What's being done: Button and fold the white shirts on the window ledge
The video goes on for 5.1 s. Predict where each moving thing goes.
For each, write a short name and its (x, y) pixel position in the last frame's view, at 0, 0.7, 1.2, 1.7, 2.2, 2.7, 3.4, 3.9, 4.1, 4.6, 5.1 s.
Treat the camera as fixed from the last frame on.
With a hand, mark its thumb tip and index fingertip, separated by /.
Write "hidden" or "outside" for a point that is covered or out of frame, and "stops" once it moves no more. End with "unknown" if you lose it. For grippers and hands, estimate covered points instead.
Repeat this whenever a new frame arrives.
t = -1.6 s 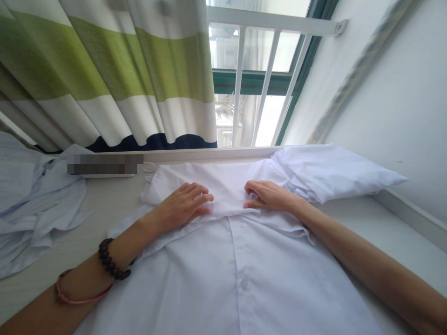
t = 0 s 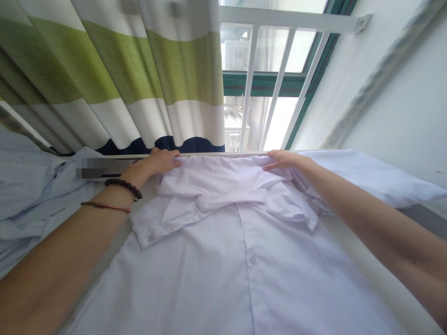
white button-up shirt: (234, 244) (234, 252) (235, 249) (238, 250) (234, 250) (234, 248) (236, 252) (237, 254) (236, 254) (236, 255) (237, 259)
left hand: (182, 163)/(178, 159) (204, 202)/(206, 187) (211, 220)/(216, 206) (214, 198)/(217, 198) (211, 193)/(222, 188) (203, 182)/(197, 171) (203, 177)/(200, 168) (203, 187)/(202, 177) (205, 189)/(206, 177) (204, 198)/(206, 187) (219, 216)/(226, 199)
right hand: (264, 168)/(265, 160) (258, 195)/(255, 182) (278, 206)/(275, 191) (264, 199)/(256, 198) (251, 176)/(252, 168) (259, 179)/(262, 170) (246, 189)/(251, 178) (251, 189)/(253, 178) (248, 189)/(253, 178) (255, 196)/(255, 184) (246, 210)/(243, 190)

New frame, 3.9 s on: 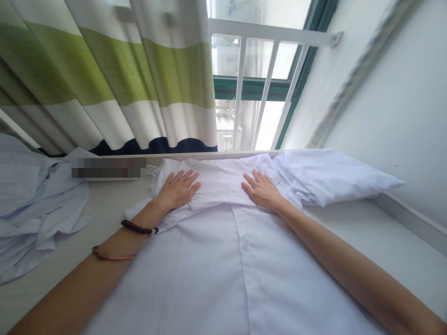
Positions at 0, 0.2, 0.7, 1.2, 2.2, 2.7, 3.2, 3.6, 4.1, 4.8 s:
white button-up shirt: (230, 244) (229, 243) (229, 244) (230, 246) (236, 241) (220, 210) (220, 219) (221, 210) (218, 217) (222, 212)
left hand: (198, 184)/(196, 174) (200, 185)/(201, 174) (199, 193)/(200, 184) (213, 208)/(219, 194) (215, 291)/(219, 289) unknown
right hand: (242, 184)/(245, 175) (240, 184)/(244, 174) (245, 190)/(246, 180) (237, 202)/(235, 185) (256, 230)/(257, 225) (229, 276)/(236, 224) (290, 215)/(291, 222) (311, 177)/(307, 186) (295, 200)/(292, 199) (264, 208)/(262, 193)

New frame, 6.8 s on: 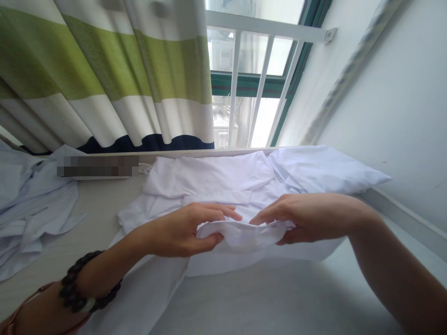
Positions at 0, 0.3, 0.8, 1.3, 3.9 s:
white button-up shirt: (223, 223) (224, 221) (216, 188) (210, 211) (216, 216)
left hand: (221, 239)/(233, 238) (222, 227)/(220, 228) (212, 146)/(208, 140) (198, 199)/(198, 186) (138, 227)/(147, 183)
right hand: (281, 244)/(255, 234) (279, 232)/(281, 229) (264, 148)/(264, 145) (243, 203)/(239, 186) (215, 239)/(213, 205)

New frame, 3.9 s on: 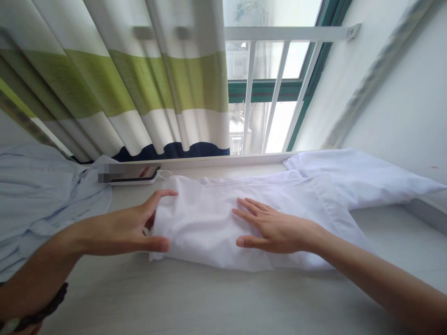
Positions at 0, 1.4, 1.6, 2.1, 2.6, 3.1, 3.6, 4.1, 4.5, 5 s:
white button-up shirt: (237, 223) (239, 229) (242, 228) (243, 229) (241, 229) (242, 230) (243, 230) (250, 217) (243, 219) (236, 225)
left hand: (165, 231)/(172, 189) (240, 181)/(241, 185) (243, 174)/(244, 177) (247, 193)/(246, 182) (250, 185)/(239, 189) (252, 184)/(245, 180) (254, 181)/(248, 181) (251, 164)/(246, 168) (247, 173)/(243, 176) (245, 215)/(253, 201)
right hand: (238, 247)/(233, 211) (262, 184)/(259, 180) (258, 176)/(253, 174) (256, 180)/(252, 179) (251, 175)/(249, 173) (259, 182)/(256, 178) (259, 181)/(264, 174) (318, 165)/(312, 158) (308, 152)/(309, 159) (294, 199)/(298, 192)

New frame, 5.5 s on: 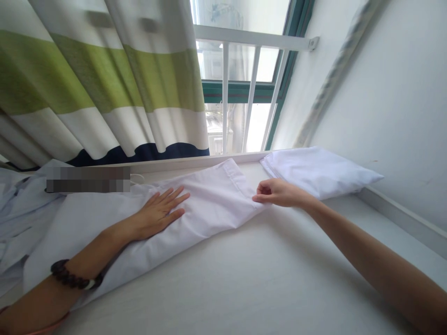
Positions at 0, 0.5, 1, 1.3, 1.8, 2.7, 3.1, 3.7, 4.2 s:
white button-up shirt: (164, 223) (169, 225) (181, 220) (189, 223) (208, 234) stops
left hand: (182, 211)/(188, 196) (181, 213)/(191, 196) (186, 216)/(191, 199) (185, 214)/(191, 198) (190, 211)/(195, 191) (166, 191)/(170, 188) (194, 196)/(200, 193) (196, 209)/(211, 207) (202, 188)/(206, 189)
right hand: (251, 198)/(262, 199) (257, 190)/(262, 193) (267, 187)/(266, 182) (274, 204)/(268, 199) (233, 202)/(227, 191) (222, 192)/(218, 184) (229, 198)/(225, 193) (232, 206)/(229, 200) (221, 193)/(219, 190)

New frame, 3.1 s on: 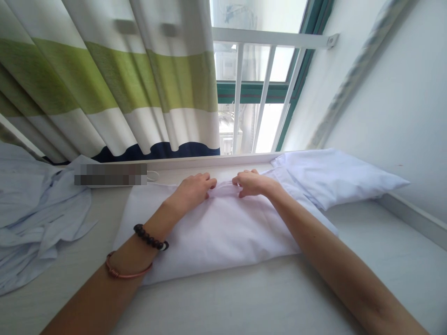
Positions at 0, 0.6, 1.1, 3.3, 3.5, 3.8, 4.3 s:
white button-up shirt: (223, 228) (222, 230) (222, 229) (220, 211) (221, 207) (220, 206) (219, 211)
left hand: (207, 194)/(212, 191) (209, 206)/(222, 204) (215, 186)/(219, 187) (173, 185)/(163, 164) (171, 189)/(163, 168) (163, 182)/(159, 162) (163, 193)/(159, 163)
right hand: (241, 197)/(236, 192) (244, 205)/(241, 199) (234, 191)/(231, 189) (245, 169)/(242, 171) (249, 170)/(247, 174) (239, 167)/(237, 164) (241, 175)/(246, 167)

